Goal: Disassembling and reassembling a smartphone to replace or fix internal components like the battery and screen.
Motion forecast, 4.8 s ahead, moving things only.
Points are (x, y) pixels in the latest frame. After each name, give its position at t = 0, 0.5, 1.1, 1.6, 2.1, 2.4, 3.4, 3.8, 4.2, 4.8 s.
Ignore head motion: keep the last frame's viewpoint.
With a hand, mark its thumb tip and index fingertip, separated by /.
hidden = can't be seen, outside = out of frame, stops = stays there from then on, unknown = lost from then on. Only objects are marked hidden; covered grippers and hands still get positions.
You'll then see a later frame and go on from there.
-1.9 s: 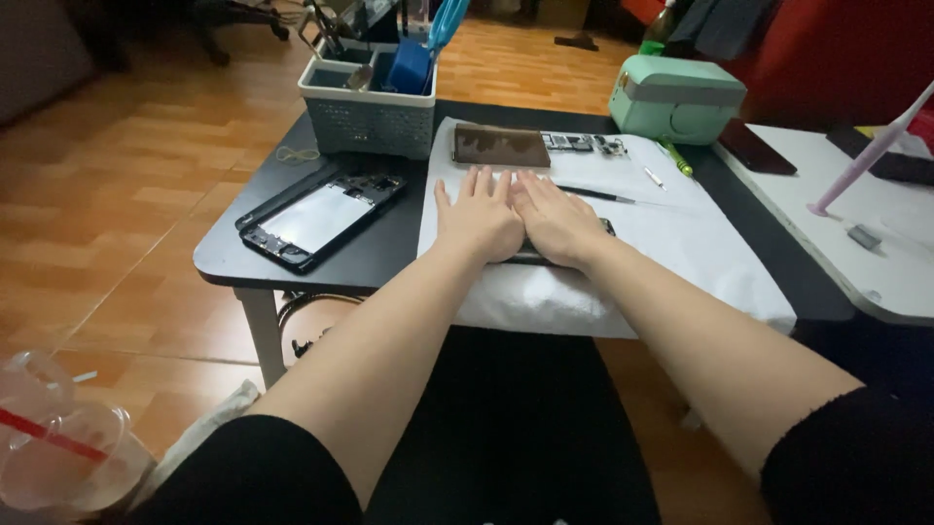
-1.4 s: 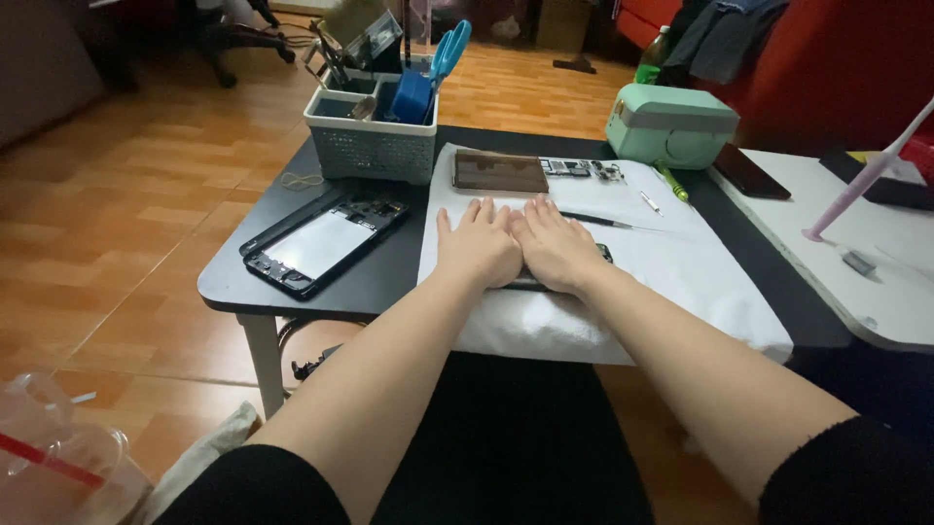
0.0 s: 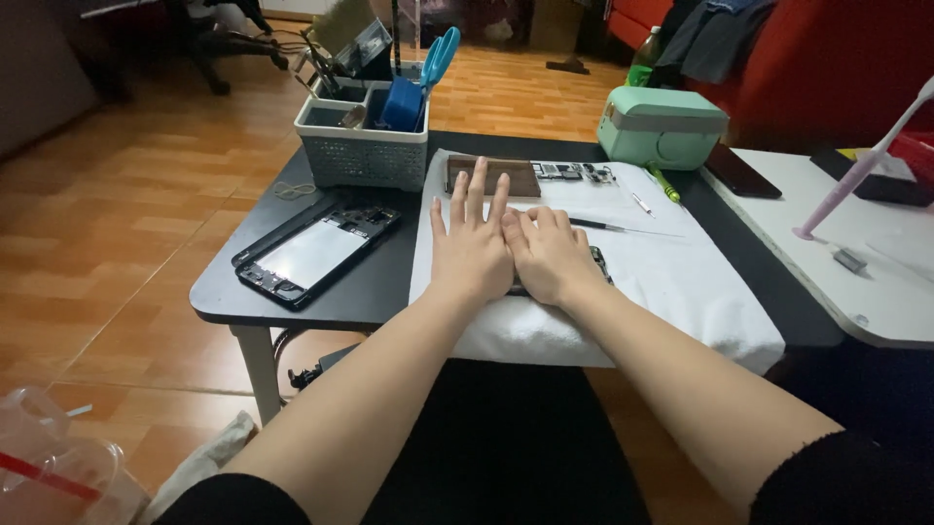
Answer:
small black phone component: (559, 178) (559, 178) (559, 178) (559, 178) (559, 178) (559, 178) (559, 185) (556, 192) (562, 175) (458, 258)
left hand: (508, 224)/(507, 179) (510, 234)/(504, 212) (511, 231)/(503, 214) (547, 240)/(525, 211) (547, 239)/(524, 213) (545, 239)/(523, 213) (548, 239)/(525, 215) (548, 237)/(525, 215) (485, 188)/(496, 188) (430, 252)/(452, 219)
right hand: (504, 215)/(512, 220) (505, 215)/(512, 210) (515, 214)/(521, 206) (592, 206)/(612, 187) (553, 184)/(565, 172) (554, 186)/(564, 174) (578, 189)/(567, 174) (575, 194)/(568, 189) (564, 175)/(570, 162) (464, 258)/(458, 217)

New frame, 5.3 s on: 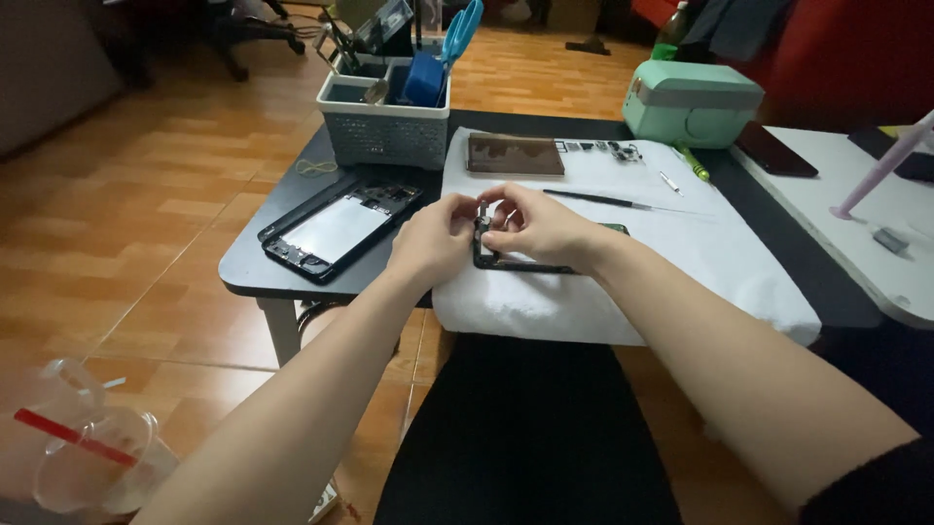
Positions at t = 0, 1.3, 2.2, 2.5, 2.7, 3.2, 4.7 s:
right hand: (485, 244)/(477, 205) (487, 248)/(481, 204) (494, 225)/(515, 229) (487, 233)/(492, 210) (490, 237)/(487, 212) (493, 238)/(486, 219) (481, 276)/(478, 228)

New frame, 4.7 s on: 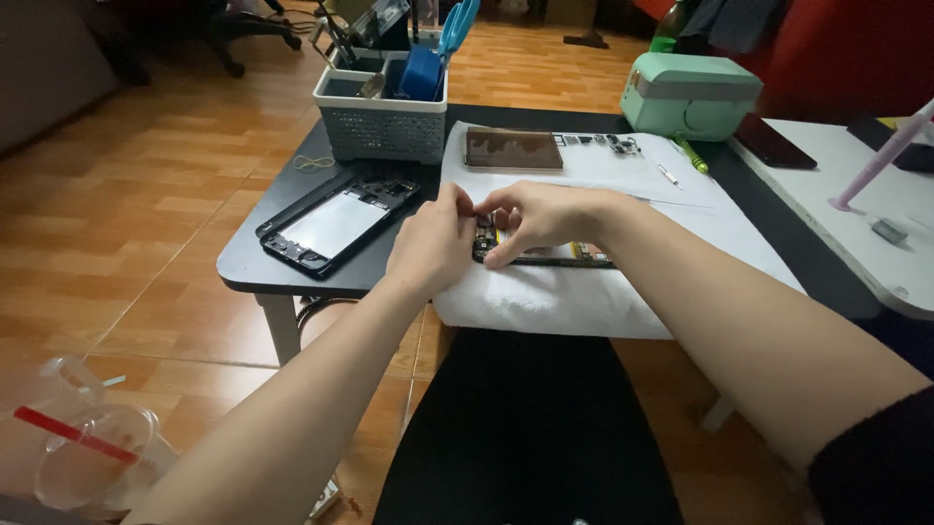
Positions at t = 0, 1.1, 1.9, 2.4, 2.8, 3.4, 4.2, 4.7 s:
left hand: (467, 226)/(466, 211) (485, 231)/(487, 223) (486, 253)/(498, 227) (484, 254)/(486, 240) (494, 250)/(488, 239) (499, 247)/(493, 233) (493, 233)/(488, 225) (492, 239)/(491, 215)
right hand: (481, 268)/(478, 221) (488, 252)/(485, 220) (506, 217)/(501, 214) (563, 157)/(563, 146) (554, 157)/(553, 160) (558, 158)/(558, 165) (491, 195)/(489, 211) (497, 197)/(496, 209)

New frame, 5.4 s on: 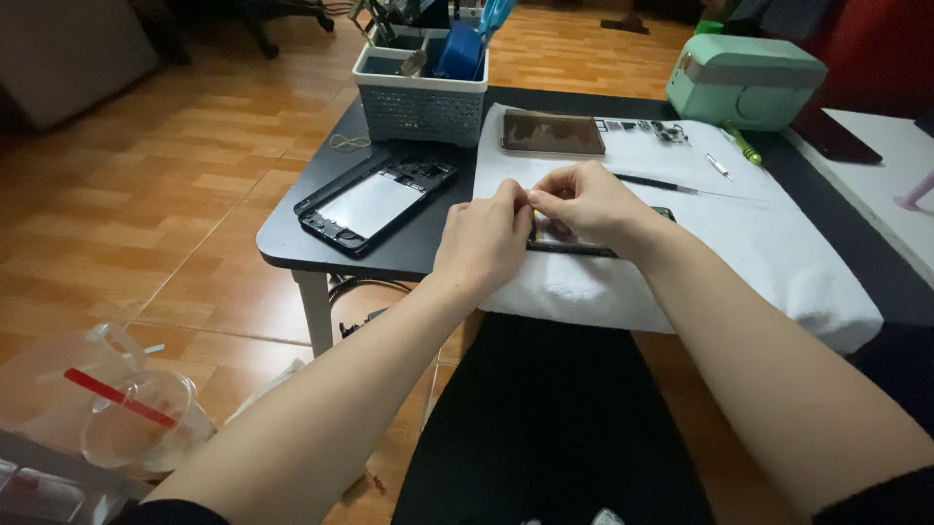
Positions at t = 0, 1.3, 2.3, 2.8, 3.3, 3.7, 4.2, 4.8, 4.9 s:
small silver screwdriver: (717, 163) (717, 163) (717, 163) (705, 161) (746, 138) (577, 175) (555, 180) stops
right hand: (525, 202)/(524, 212) (540, 216)/(527, 210) (712, 174)/(721, 173) (716, 175)/(716, 169) (737, 156)/(745, 158) (569, 163)/(564, 171) (541, 176)/(543, 183) stops

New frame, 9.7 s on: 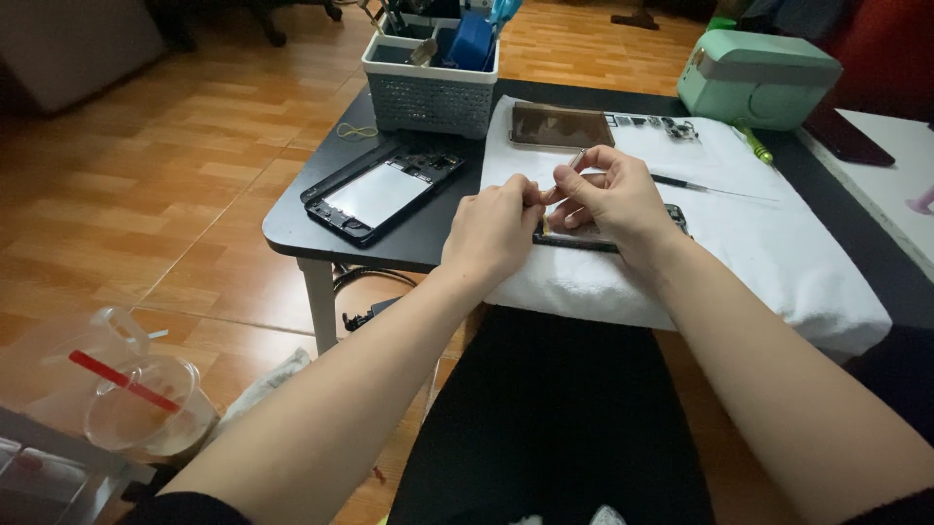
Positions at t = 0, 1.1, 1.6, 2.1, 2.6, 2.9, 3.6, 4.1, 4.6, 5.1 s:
right hand: (549, 167)/(560, 176) (549, 168)/(551, 183) (546, 171)/(556, 194) (551, 167)/(558, 197) (550, 166)/(555, 196) (554, 165)/(557, 195) (547, 174)/(550, 197) (546, 171)/(555, 193) (538, 166)/(552, 184) (540, 169)/(552, 186)

